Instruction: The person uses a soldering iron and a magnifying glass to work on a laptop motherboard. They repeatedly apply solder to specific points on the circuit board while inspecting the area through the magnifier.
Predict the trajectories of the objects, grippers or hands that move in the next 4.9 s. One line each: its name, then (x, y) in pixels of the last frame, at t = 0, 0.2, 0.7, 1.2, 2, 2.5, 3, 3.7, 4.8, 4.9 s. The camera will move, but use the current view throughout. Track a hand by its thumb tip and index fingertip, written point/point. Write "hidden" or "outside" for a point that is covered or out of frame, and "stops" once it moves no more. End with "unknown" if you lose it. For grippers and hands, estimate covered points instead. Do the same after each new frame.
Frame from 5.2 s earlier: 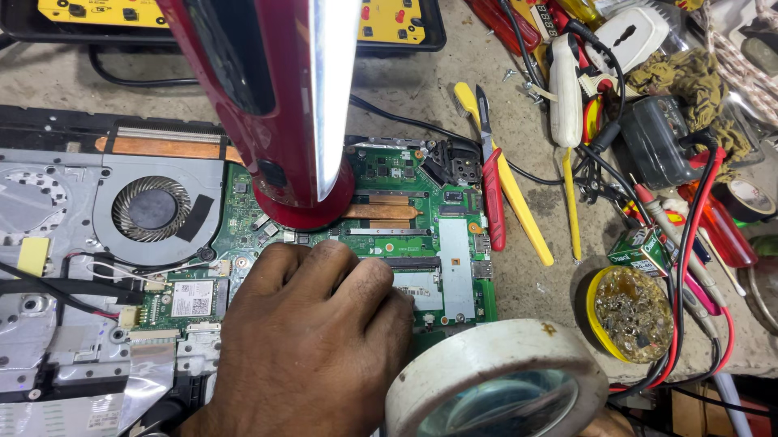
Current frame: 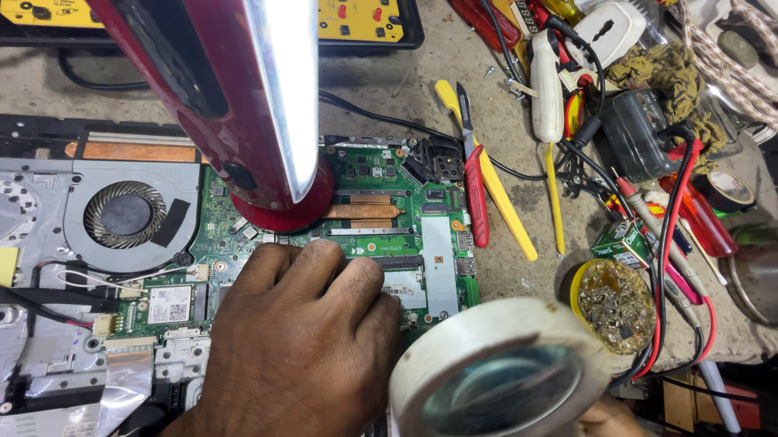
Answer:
white magnifying glass: hidden (660, 241) (550, 128) (529, 160) stops
blue and yellow soldering iron: hidden hidden outside outside outside outside outside (620, 299) (584, 275) (583, 275)
left hand: (389, 336)/(374, 323) (382, 346)/(370, 332) (402, 343)/(377, 338) (399, 349)/(376, 340) (373, 290)/(365, 289) (393, 339)/(367, 338) (401, 348)/(380, 340) (399, 349)/(381, 335) stops

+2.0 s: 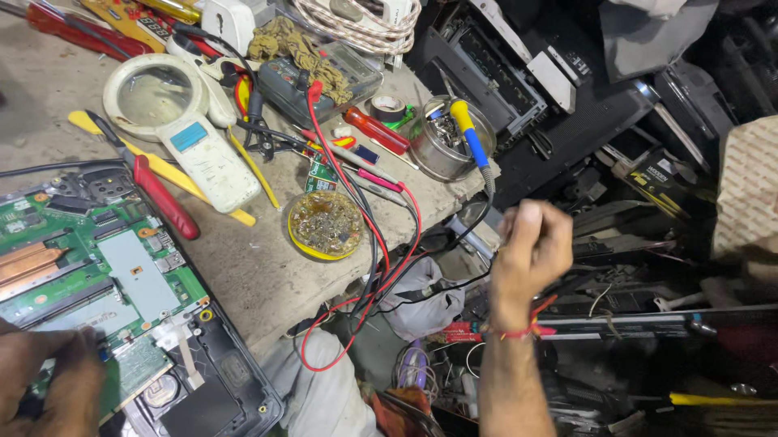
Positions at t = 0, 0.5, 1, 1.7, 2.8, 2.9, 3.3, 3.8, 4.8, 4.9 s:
blue and yellow soldering iron: (467, 126) (473, 125) (409, 145) (241, 198) (226, 198) (226, 198) (227, 198) (204, 213) (304, 161) (255, 136)
left hand: (132, 327)/(119, 331) (115, 350)/(81, 366) (127, 351)/(96, 359) (132, 354)/(104, 355) (131, 350)/(109, 351) (131, 350)/(110, 351) (131, 352)/(113, 349) (134, 355)/(111, 350) (129, 359)/(103, 353) (129, 361)/(102, 353)
right hand: (528, 211)/(525, 207) (497, 136)/(465, 123) unknown

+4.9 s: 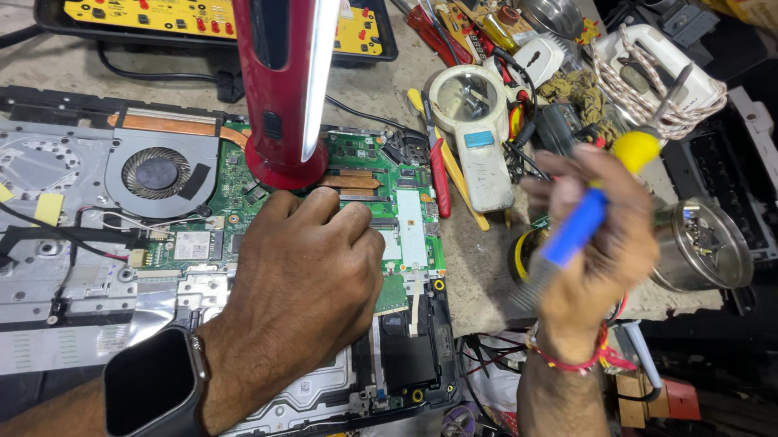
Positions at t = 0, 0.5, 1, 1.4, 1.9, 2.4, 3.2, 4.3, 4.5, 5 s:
white magnifying glass: (475, 131) (475, 131) (501, 265) (458, 318) (455, 326) (458, 325) (461, 325) (460, 326) (459, 324) (515, 171)
blue and yellow soldering iron: (614, 176) (534, 136) (631, 293) (593, 328) (589, 330) (591, 330) (591, 328) (591, 327) (589, 324) (601, 224)
right hand: (562, 185)/(583, 160) (459, 177)/(527, 126) (508, 313)/(593, 296) (479, 362)/(516, 297) (468, 357)/(496, 293) (467, 356)/(497, 296) (464, 351)/(499, 297) (468, 342)/(509, 299) (472, 335)/(518, 295) (506, 223)/(582, 223)

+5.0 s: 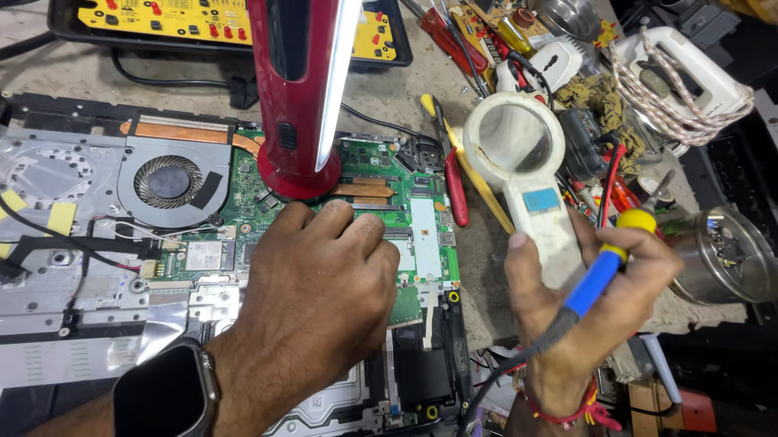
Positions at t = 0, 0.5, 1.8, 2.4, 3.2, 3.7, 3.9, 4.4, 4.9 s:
white magnifying glass: (532, 185) (506, 166) stops
blue and yellow soldering iron: (622, 243) (621, 202) (545, 229) (535, 228) (531, 226) (568, 234) (580, 233) stops
right hand: (523, 238)/(602, 240) (565, 202)/(611, 185) (557, 228)/(539, 217) (544, 223)/(528, 216) (538, 222)/(525, 214) (586, 227)/(563, 219) (602, 227)/(573, 220) (603, 233)/(578, 223) (599, 234)/(577, 224)

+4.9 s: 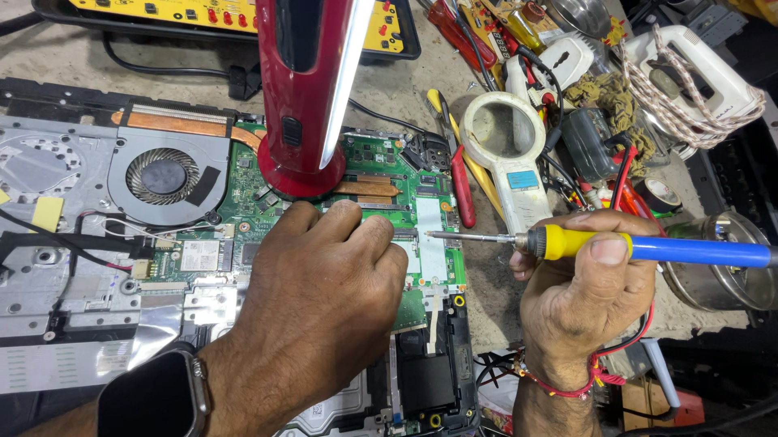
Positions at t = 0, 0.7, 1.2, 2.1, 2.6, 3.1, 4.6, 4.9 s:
blue and yellow soldering iron: (591, 245) (588, 244) (550, 241) (539, 239) (540, 240) (543, 240) (520, 238) (532, 240)
right hand: (613, 242)/(586, 230) (610, 240)/(585, 229) (564, 240)/(548, 227) (549, 235)/(533, 224) (549, 238)/(536, 225) (553, 237)/(539, 225) (511, 232)/(514, 224) (550, 243)/(542, 232)

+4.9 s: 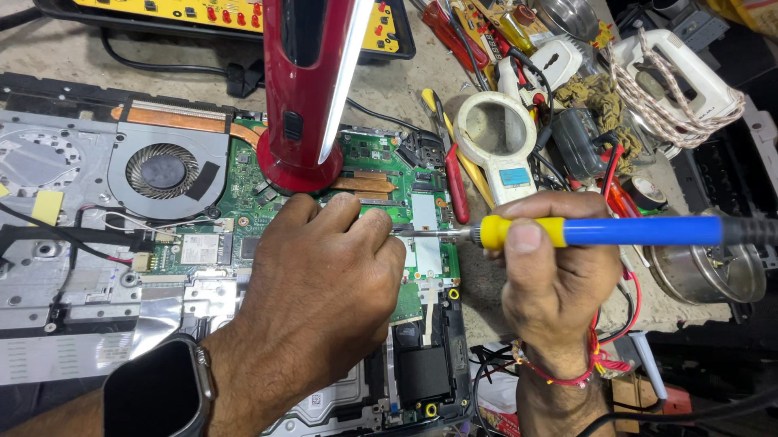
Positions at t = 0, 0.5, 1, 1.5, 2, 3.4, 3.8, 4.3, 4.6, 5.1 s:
white magnifying glass: (507, 165) (507, 165) (516, 165) (484, 331) (473, 326) (471, 329) (466, 331) (473, 326) (491, 312) (668, 302)
blue and yellow soldering iron: (529, 232) (712, 270) (577, 197) (610, 381) (594, 368) (593, 367) (591, 368) (594, 364) (603, 357) (738, 391)
left hand: (376, 282)/(372, 279) (373, 287)/(374, 278) (374, 292)/(372, 281) (381, 306)/(373, 280) (389, 321)/(380, 273) (391, 317)/(383, 271) (390, 309)/(380, 271) (392, 319)/(379, 274) (384, 309)/(371, 282) (372, 323)/(364, 295)
right hand: (546, 234)/(538, 224) (677, 296)/(693, 271) (509, 230)/(573, 200) (583, 373)/(544, 316) (604, 382)/(533, 324) (488, 374)/(531, 325) (513, 377)/(533, 324) (563, 368)/(530, 310) (530, 384)/(553, 301) (627, 361)/(738, 388)

